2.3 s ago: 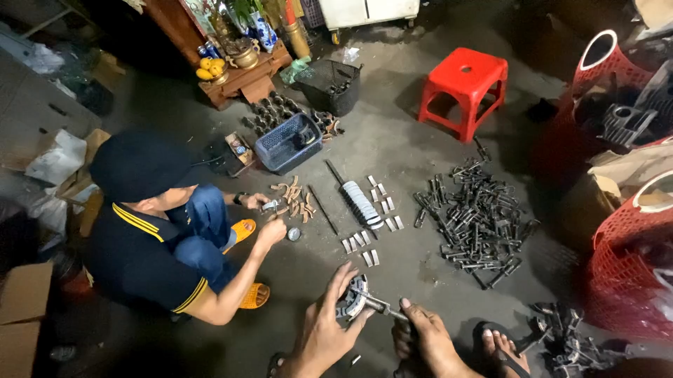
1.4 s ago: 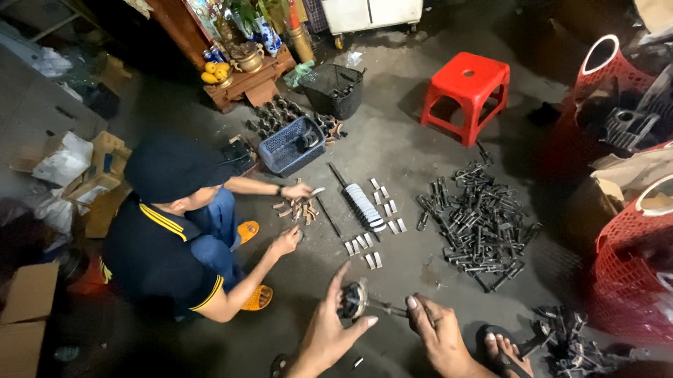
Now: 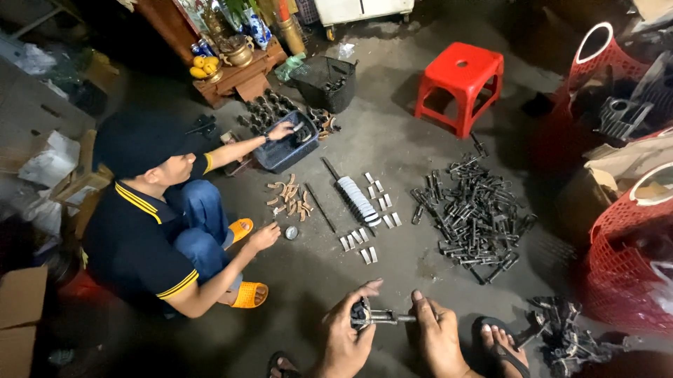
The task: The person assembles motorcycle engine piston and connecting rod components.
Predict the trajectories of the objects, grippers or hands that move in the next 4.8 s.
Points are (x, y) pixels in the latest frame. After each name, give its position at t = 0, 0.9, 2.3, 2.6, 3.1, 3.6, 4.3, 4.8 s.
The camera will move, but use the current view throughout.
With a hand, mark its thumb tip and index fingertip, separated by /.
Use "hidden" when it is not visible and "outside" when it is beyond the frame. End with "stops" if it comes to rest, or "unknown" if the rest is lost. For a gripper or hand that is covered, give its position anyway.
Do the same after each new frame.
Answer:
curved clutch shoe with screw clamp fitted: (368, 315) (346, 292) hidden (548, 297) (523, 299) stops
dark looped metal tightening tool: hidden (407, 327) hidden hidden (477, 338) (446, 342) stops
dark metal screw clamp: (419, 215) (419, 215) (419, 215) (419, 215) (419, 215) (425, 149) (417, 234) (385, 252)
left hand: (371, 320)/(372, 293) (345, 298)/(322, 237) (279, 268)/(280, 261) (276, 222)/(273, 221) (313, 262)/(313, 257) (431, 245)/(422, 225) (414, 316)/(415, 305) (377, 297)/(373, 303)
right hand: (420, 297)/(412, 316) (387, 326)/(390, 313) (501, 273)/(504, 270) (573, 325)/(575, 327) outside/(521, 373) (459, 327)/(460, 315) (422, 304)/(423, 305) (416, 329)/(421, 324)

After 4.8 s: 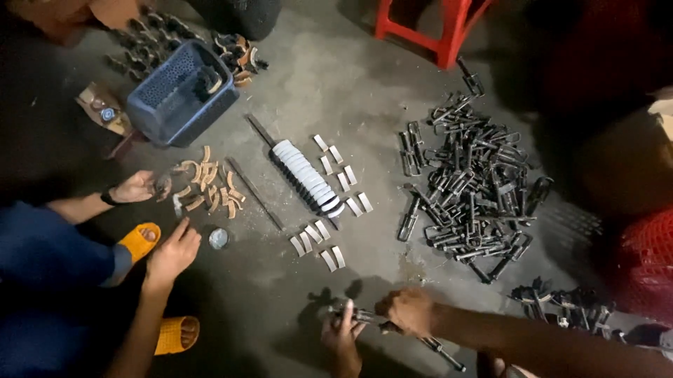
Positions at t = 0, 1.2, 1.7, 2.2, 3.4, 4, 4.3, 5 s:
dark metal screw clamp: (355, 315) (338, 282) (354, 280) (348, 282) (346, 283) (347, 283) (351, 281) (356, 283)
curved clutch shoe with grey face: (334, 210) (356, 217) (385, 288) (371, 292) stops
curved pale lining strip: (339, 256) (339, 256) (339, 256) (339, 256) (352, 258) (368, 286) (368, 285) (373, 288)
left hand: (348, 304)/(344, 307) (326, 295)/(326, 287) (343, 298)/(338, 287) (342, 300)/(340, 291) (339, 299)/(336, 294) (342, 300)/(335, 290) stops
right hand: (399, 324)/(404, 317) (356, 227)/(358, 216) (405, 281)/(400, 293) (389, 290)/(387, 300) (368, 256)/(367, 260) (382, 296)/(387, 302) (378, 287)/(383, 297) (527, 204)/(526, 208)

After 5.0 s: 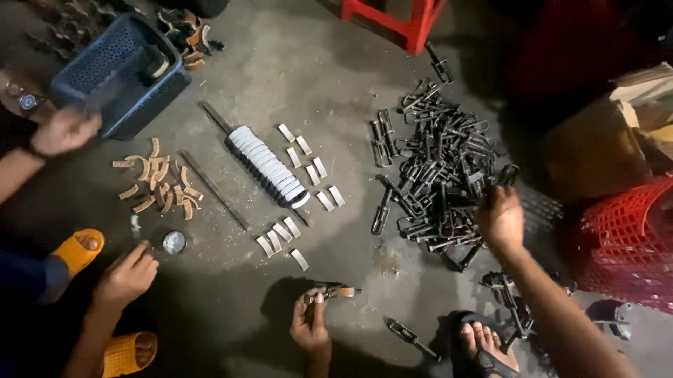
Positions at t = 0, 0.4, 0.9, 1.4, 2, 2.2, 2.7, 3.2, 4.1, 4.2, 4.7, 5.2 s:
dark metal screw clamp: (325, 292) (326, 287) (326, 289) (320, 292) (321, 294) (321, 294) (320, 294) (327, 294) (370, 297) (374, 299) (384, 300) (391, 301)
curved clutch shoe with grey face: (341, 292) (342, 287) (342, 289) (338, 290) (341, 293) (340, 293) (334, 294) (341, 292) (353, 288) (358, 289) (380, 290) (389, 288)
curved pale lining strip: (345, 292) (345, 287) (344, 289) (339, 289) hidden hidden hidden hidden hidden hidden hidden (400, 286)
left hand: (319, 303)/(311, 294) (319, 299)/(313, 291) (319, 299)/(314, 292) (318, 299)/(312, 289) (319, 302)/(315, 291) (317, 301)/(314, 291) (319, 300)/(316, 292) (321, 306)/(318, 283) (367, 299)/(349, 271) (369, 300)/(355, 268) (383, 308)/(374, 271) (393, 313)/(385, 268)
right hand: (490, 196)/(489, 199) (470, 203)/(463, 186) (442, 197)/(433, 209) (396, 303)/(383, 284) (368, 294)/(357, 281) (364, 295)/(358, 290) (366, 301)/(346, 282) (340, 300)/(324, 288) (387, 309)/(388, 296) (384, 310)/(385, 295) (391, 302)/(396, 292) (407, 300)/(404, 295)

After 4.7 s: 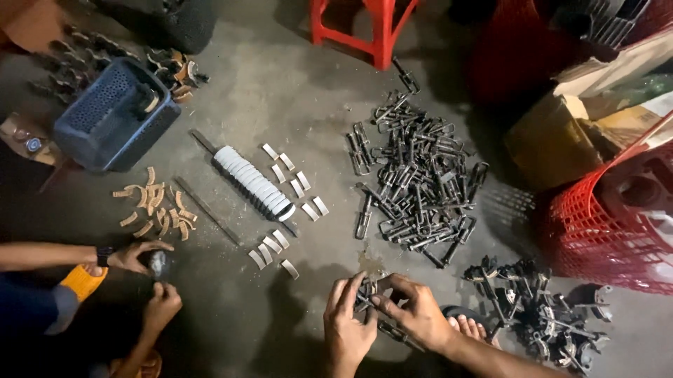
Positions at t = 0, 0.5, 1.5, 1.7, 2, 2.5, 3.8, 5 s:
curved pale lining strip: hidden (380, 282) (385, 286) (384, 285) (382, 284) (366, 283) (366, 285) (372, 294)
left hand: (370, 308)/(359, 273) (380, 311)/(369, 269) (376, 311)/(377, 275) (389, 319)/(380, 271) (383, 310)/(372, 269) (368, 300)/(356, 264) (367, 298)/(354, 262) (371, 308)/(362, 268)
right hand: (377, 302)/(383, 292) (392, 298)/(390, 294) (393, 299)/(392, 301) (392, 298)/(392, 299) (389, 298)/(392, 294) (399, 314)/(405, 310) (400, 320)/(405, 307) (407, 324)/(406, 318)

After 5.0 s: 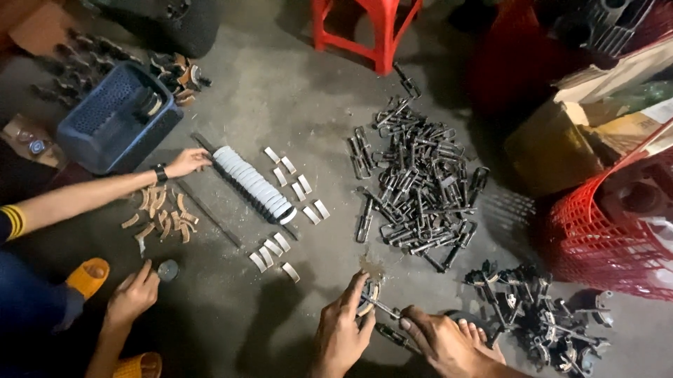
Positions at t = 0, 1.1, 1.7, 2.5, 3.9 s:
curved pale lining strip: (372, 296) (376, 312) (371, 289) (377, 298) (374, 301)
left hand: (372, 311)/(362, 270) (382, 320)/(378, 276) (367, 306)/(360, 267) (372, 309)/(372, 272) (374, 317)/(368, 275)
right hand: (408, 326)/(406, 321) (390, 296)/(392, 301) (407, 329)/(396, 303) (386, 345)/(394, 342) (382, 291)/(375, 289)

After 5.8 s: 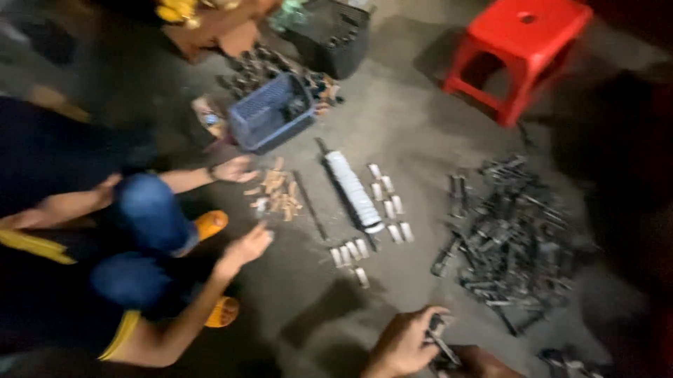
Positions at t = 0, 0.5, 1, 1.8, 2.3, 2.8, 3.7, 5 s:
dark metal screw clamp: (441, 343) (449, 342) (447, 338) (456, 337) (470, 328) (470, 329) (461, 342) (435, 336)
curved clutch shoe with grey face: (434, 327) (444, 329) (440, 325) (447, 326) (456, 319) (460, 319) (454, 330) (404, 322)
left hand: (435, 344)/(446, 311) (444, 344)/(451, 311) (442, 340)/(450, 304) (446, 346)/(451, 306) (444, 323)/(442, 320) (447, 326)/(443, 320) (459, 360)/(450, 303) (422, 337)/(414, 313)

